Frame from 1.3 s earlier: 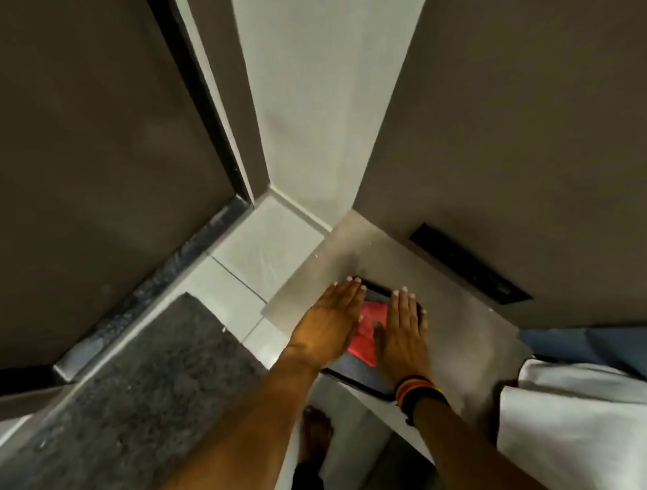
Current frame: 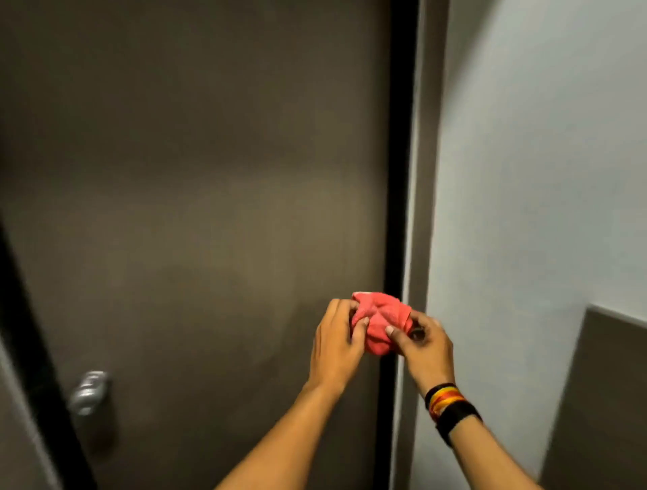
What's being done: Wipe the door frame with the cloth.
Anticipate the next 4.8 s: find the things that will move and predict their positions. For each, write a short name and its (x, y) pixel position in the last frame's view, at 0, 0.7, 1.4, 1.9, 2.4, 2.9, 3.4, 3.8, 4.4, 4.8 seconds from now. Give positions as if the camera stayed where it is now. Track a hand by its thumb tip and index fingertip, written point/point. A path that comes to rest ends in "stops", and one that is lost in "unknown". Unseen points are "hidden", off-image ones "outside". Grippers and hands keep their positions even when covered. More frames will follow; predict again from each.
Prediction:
red cloth: (381, 321) outside outside outside outside outside outside outside outside (26, 198)
left hand: (363, 321)/(362, 314) outside outside outside outside outside outside outside outside (8, 176)/(21, 169)
right hand: (386, 331)/(398, 315) outside outside outside outside outside outside outside outside (60, 199)/(80, 194)

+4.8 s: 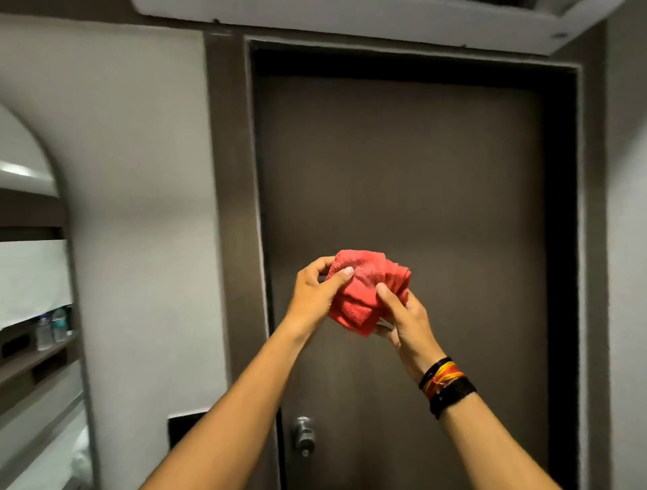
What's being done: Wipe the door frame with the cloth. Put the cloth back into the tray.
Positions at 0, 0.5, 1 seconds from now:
red cloth: (366, 289) outside outside
left hand: (350, 274)/(350, 268) outside outside
right hand: (377, 288)/(373, 282) outside outside

